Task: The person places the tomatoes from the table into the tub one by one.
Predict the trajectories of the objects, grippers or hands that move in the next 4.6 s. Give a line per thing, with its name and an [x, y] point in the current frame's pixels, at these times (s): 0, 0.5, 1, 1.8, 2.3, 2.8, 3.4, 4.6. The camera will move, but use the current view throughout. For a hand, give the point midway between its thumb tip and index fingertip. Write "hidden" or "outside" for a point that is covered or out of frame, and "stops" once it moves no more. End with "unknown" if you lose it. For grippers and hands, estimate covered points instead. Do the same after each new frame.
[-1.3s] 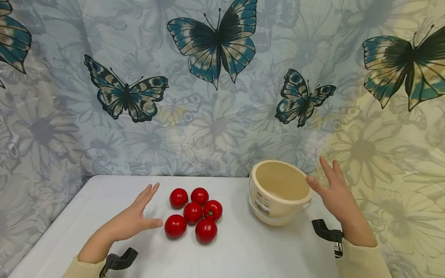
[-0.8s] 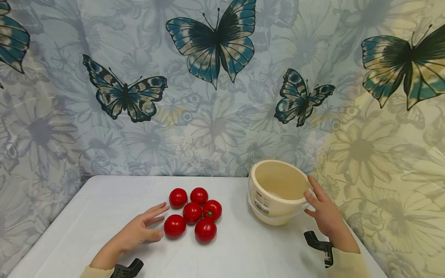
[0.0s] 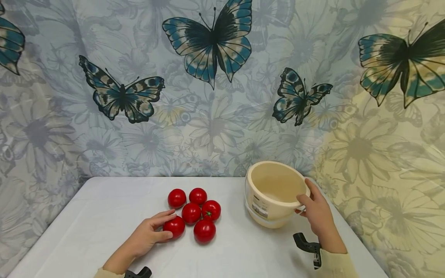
red tomato: [174, 226] [174, 226] [174, 226] [173, 228] [168, 224] [162, 217] [153, 207] [239, 169]
left hand: [181, 225] [181, 226] [180, 227] [180, 227] [173, 220] [162, 212] [151, 201] [243, 163]
right hand: [310, 186] [307, 188] [302, 188] [300, 190] unknown

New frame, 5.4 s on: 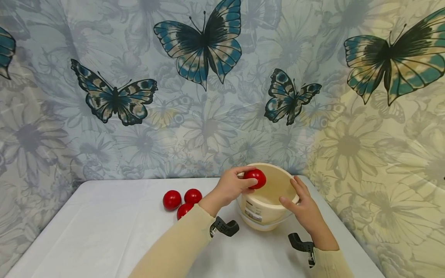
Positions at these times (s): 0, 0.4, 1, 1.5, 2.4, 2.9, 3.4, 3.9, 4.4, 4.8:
red tomato: [254, 178] [258, 185] [256, 191] [254, 197] stops
left hand: [264, 175] [262, 172] [260, 171] [265, 179] [166, 206] [146, 211] [152, 208] [171, 198] [179, 196] [177, 196]

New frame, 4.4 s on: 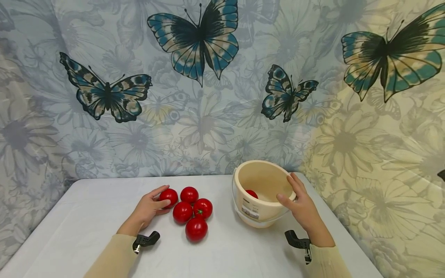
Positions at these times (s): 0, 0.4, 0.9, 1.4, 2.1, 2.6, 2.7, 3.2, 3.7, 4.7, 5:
red tomato: [168, 198] [168, 198] [161, 196] [158, 190] [193, 167] [223, 165] [229, 167] [245, 174] [248, 177] [269, 200] [269, 200]
left hand: [175, 195] [173, 194] [162, 191] [157, 185] [193, 161] [228, 158] [234, 161] [253, 169] [257, 171] stops

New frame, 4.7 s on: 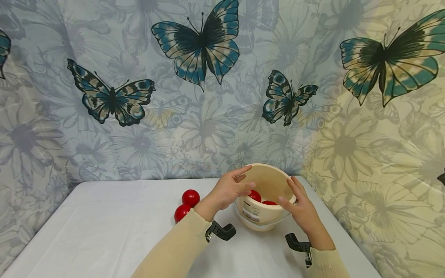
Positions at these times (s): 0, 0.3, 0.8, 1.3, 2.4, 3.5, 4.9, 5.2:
red tomato: [198, 232] [198, 232] [198, 232] [198, 232] [198, 232] [198, 232] [204, 237] [206, 237]
left hand: [260, 176] [259, 175] [254, 173] [244, 178] [192, 212] [206, 230] [216, 236] [218, 236]

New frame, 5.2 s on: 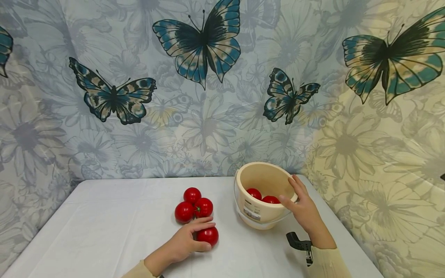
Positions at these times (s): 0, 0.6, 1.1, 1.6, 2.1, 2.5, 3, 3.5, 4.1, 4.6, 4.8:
red tomato: [207, 236] [206, 236] [205, 236] [205, 236] [205, 236] [205, 235] [204, 235] [204, 228] [206, 216] [214, 201] [218, 192]
left hand: [219, 235] [217, 235] [216, 235] [215, 235] [215, 234] [215, 233] [214, 233] [212, 224] [211, 210] [219, 197] [223, 187]

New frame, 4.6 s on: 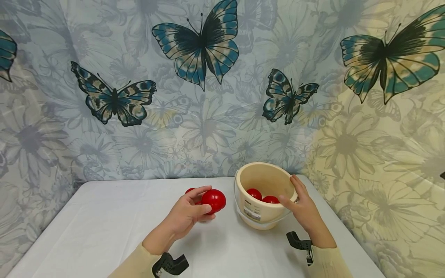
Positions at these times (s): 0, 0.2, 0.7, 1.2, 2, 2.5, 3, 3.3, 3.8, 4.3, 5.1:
cream plastic bucket: [266, 195] [266, 195] [264, 196] [262, 197] [257, 197] stops
red tomato: [213, 201] [217, 192] [235, 180] [237, 177] [238, 177] [239, 178] hidden hidden hidden hidden hidden
left hand: [218, 197] [222, 188] [241, 175] [244, 173] [246, 174] [248, 174] [248, 174] [247, 174] [244, 177] [230, 186] [189, 193]

